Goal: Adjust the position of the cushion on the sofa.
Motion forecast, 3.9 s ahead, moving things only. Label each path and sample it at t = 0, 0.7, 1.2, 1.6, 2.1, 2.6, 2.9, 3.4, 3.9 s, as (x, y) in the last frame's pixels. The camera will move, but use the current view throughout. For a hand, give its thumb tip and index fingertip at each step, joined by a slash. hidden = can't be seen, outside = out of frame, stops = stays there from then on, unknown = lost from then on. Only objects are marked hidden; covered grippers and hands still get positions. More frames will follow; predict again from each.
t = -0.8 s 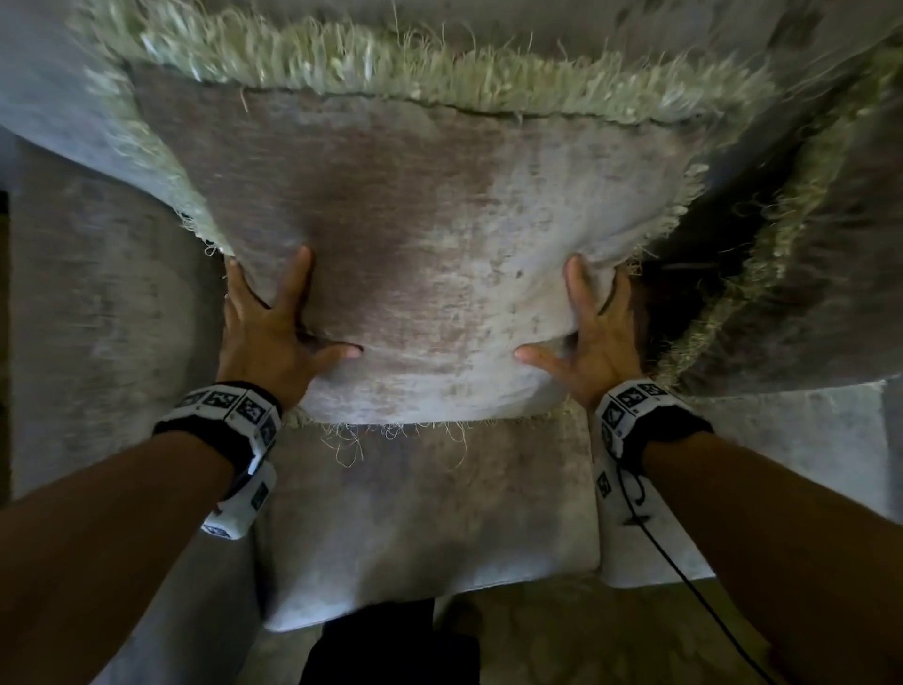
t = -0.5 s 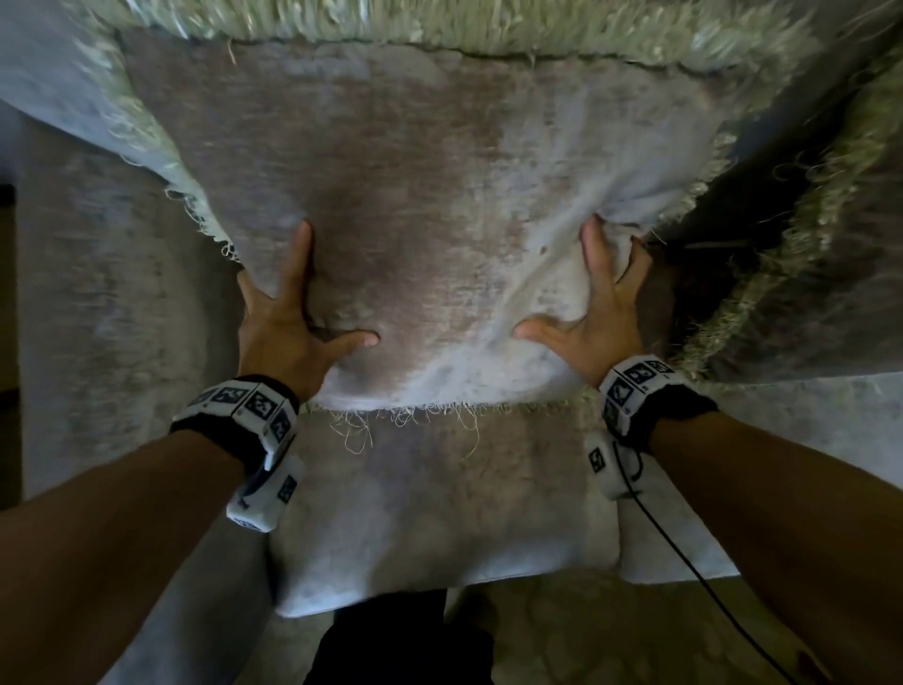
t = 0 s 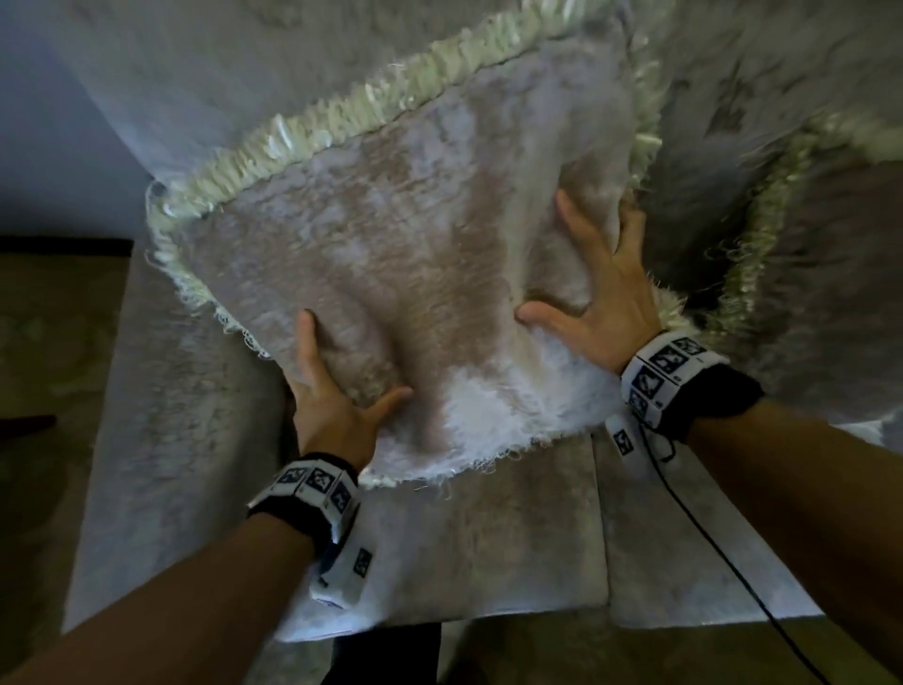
fringed velvet cushion: (437, 268) (417, 256) (407, 207) stops
left hand: (407, 386)/(306, 312) (423, 374)/(336, 336) (641, 415)/(602, 377) outside outside outside outside outside (849, 361)/(821, 298)
right hand: (513, 305)/(559, 190) (495, 282)/(508, 197) (827, 469)/(830, 404) outside outside outside outside outside outside

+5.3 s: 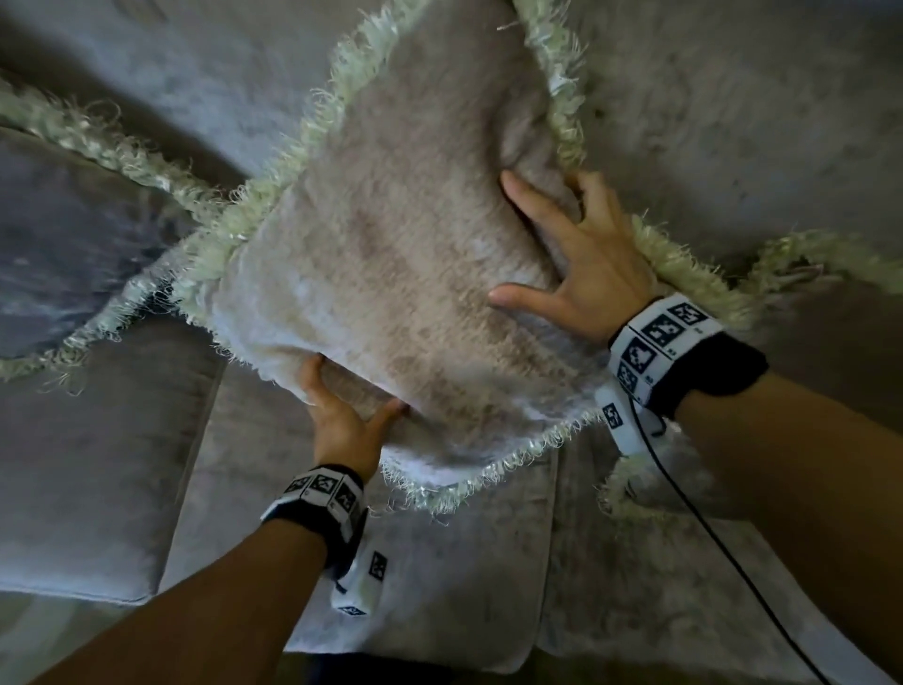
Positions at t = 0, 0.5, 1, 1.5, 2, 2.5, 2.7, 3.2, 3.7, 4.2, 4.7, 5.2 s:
fringed velvet cushion: (430, 275) (441, 262) (464, 277) stops
fringed velvet cushion: (804, 353) (804, 353) (804, 353) (804, 353) (804, 353) (804, 353) (804, 353) (804, 353) (804, 353) (801, 388) (891, 413) (880, 369)
left hand: (399, 401)/(322, 350) (390, 378)/(329, 343) (672, 434)/(661, 396) outside outside outside outside outside (844, 450)/(833, 383) (779, 426)/(745, 355) (854, 468)/(811, 401) (843, 471)/(766, 431)
right hand: (494, 287)/(514, 176) (521, 296)/(549, 216) (780, 528)/(778, 461) outside outside outside outside outside outside (883, 451)/outside outside outside

